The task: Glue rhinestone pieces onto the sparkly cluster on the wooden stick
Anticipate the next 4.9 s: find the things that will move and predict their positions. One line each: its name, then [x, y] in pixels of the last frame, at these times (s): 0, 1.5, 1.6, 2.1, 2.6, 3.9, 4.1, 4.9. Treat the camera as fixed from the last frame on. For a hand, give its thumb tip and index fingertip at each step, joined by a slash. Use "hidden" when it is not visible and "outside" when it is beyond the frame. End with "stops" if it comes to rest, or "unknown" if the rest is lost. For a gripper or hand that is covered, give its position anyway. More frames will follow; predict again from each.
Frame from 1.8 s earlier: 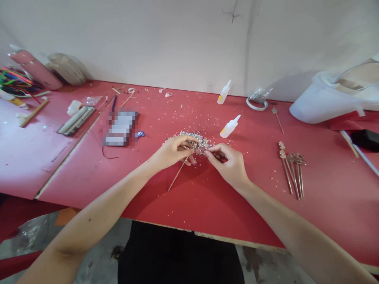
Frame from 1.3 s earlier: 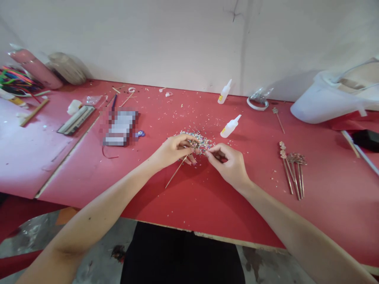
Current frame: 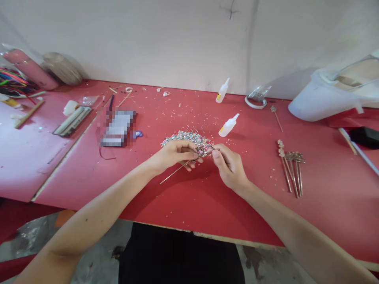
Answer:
dark tweezers: [216, 151] [214, 161] [214, 161] [215, 160] [213, 158] [211, 156] stops
left hand: [199, 156]/[198, 155] [200, 164]/[199, 165] [199, 164]/[199, 165] [199, 163]/[201, 163] [198, 159]/[198, 161] [196, 154]/[196, 155] stops
right hand: [213, 152]/[209, 156] [206, 162]/[213, 170] [206, 161]/[213, 170] [205, 158]/[214, 168] [204, 156]/[212, 163] [205, 158]/[207, 159] stops

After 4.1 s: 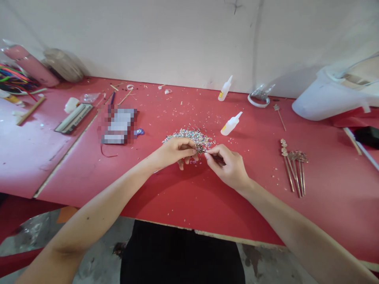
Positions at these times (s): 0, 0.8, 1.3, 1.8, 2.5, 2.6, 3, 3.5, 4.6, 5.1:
dark tweezers: [213, 155] [213, 154] [213, 154] [212, 154] [214, 153] [217, 153] [218, 148] [217, 148] [218, 147] [217, 143]
left hand: [198, 152]/[198, 154] [198, 152]/[198, 153] [197, 152]/[199, 154] [198, 152]/[199, 154] [198, 152]/[198, 154] [198, 152]/[197, 153] [197, 150]/[196, 152] [195, 147]/[194, 147] [194, 145]/[192, 146] [192, 144]/[192, 143]
right hand: [208, 155]/[209, 157] [207, 156]/[209, 158] [207, 156]/[208, 158] [207, 155]/[208, 158] [208, 155]/[210, 157] [211, 153]/[213, 154] [211, 148]/[213, 150] [211, 148]/[212, 152] [212, 147]/[212, 153] [213, 143]/[214, 144]

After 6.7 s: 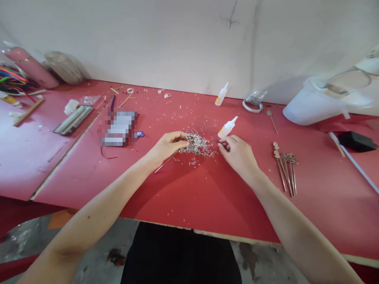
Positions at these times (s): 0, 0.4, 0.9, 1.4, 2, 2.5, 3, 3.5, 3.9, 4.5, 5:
gold hair stick with sparkly ornament: [172, 157] [171, 157] [171, 156] [171, 157] [172, 157] [176, 158] [181, 161] [184, 164] [184, 165] [186, 167] [188, 169]
dark tweezers: [221, 143] [214, 149] [213, 150] [213, 149] [216, 146] [215, 147] [215, 147] [215, 147] hidden hidden hidden
white glue bottle with yellow label: [227, 128] [227, 128] [227, 128] [227, 128] [227, 128] [227, 128] [230, 125] [224, 133] [223, 138] [225, 143] [222, 143]
left hand: [190, 144]/[189, 144] [189, 143]/[188, 144] [189, 143]/[188, 144] [189, 142]/[189, 143] [189, 143]/[188, 144] [188, 141]/[188, 141] [190, 143]/[191, 141] [190, 146]/[194, 142] [190, 150]/[197, 139] [192, 151]/[199, 144] [191, 152]/[200, 144]
right hand: [221, 144]/[220, 144] [209, 148]/[211, 152] [210, 148]/[211, 153] [209, 148]/[210, 153] [215, 145]/[213, 147] [226, 133]/[240, 124] [233, 131]/[231, 129] [227, 128]/[232, 142] [220, 132]/[224, 140] [221, 139]/[224, 140] [215, 141]/[217, 142]

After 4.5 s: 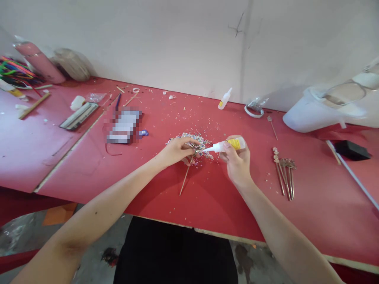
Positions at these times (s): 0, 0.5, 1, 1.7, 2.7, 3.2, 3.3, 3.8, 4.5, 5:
gold hair stick with sparkly ornament: [189, 167] [191, 169] [193, 171] stops
right hand: [224, 141]/[227, 142] [219, 143]/[220, 143] [223, 142]/[220, 145] [222, 143]/[219, 145] [222, 143]/[219, 145] [223, 143]/[219, 144] [223, 144]/[219, 144] [222, 145]/[218, 144] [221, 147]/[218, 144] [219, 147]/[219, 146]

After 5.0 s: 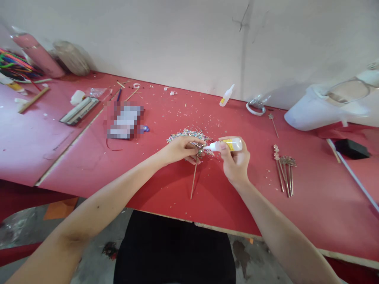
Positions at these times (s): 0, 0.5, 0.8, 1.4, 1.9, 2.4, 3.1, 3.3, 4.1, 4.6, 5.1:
gold hair stick with sparkly ornament: [195, 170] [195, 169] [194, 169] [191, 163] [190, 164] [189, 161] [191, 157] [190, 159] [191, 169] stops
dark tweezers: hidden hidden hidden [220, 146] [220, 146] [220, 146] [216, 143] [217, 145] [213, 151] [211, 151] [210, 151]
white glue bottle with yellow label: [226, 145] [227, 145] [228, 144] [233, 132] [226, 132] stops
left hand: [199, 151]/[207, 144] [198, 152]/[206, 145] [198, 150]/[205, 143] [194, 145]/[200, 137] [193, 146]/[198, 138] [191, 142]/[197, 136] [192, 139]/[196, 131] [193, 140]/[196, 133] [194, 149]/[199, 143] stops
right hand: [221, 143]/[220, 142] [221, 143]/[222, 142] [220, 142]/[223, 141] [224, 136]/[231, 130] [218, 137]/[225, 122] [230, 137]/[227, 135] [213, 145]/[211, 143] [211, 148]/[209, 146] [208, 152]/[207, 151] stops

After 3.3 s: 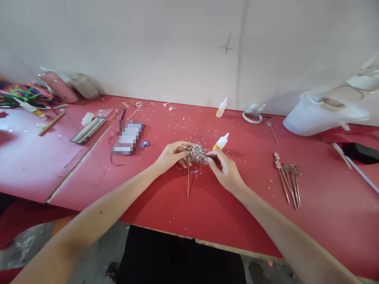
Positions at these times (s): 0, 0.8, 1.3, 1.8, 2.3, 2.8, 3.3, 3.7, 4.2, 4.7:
gold hair stick with sparkly ornament: [189, 171] [189, 181] stops
dark tweezers: [213, 157] [210, 162] stops
left hand: [190, 153]/[193, 145] [192, 161]/[197, 154] stops
right hand: [208, 160]/[206, 157] [206, 163]/[205, 163] stops

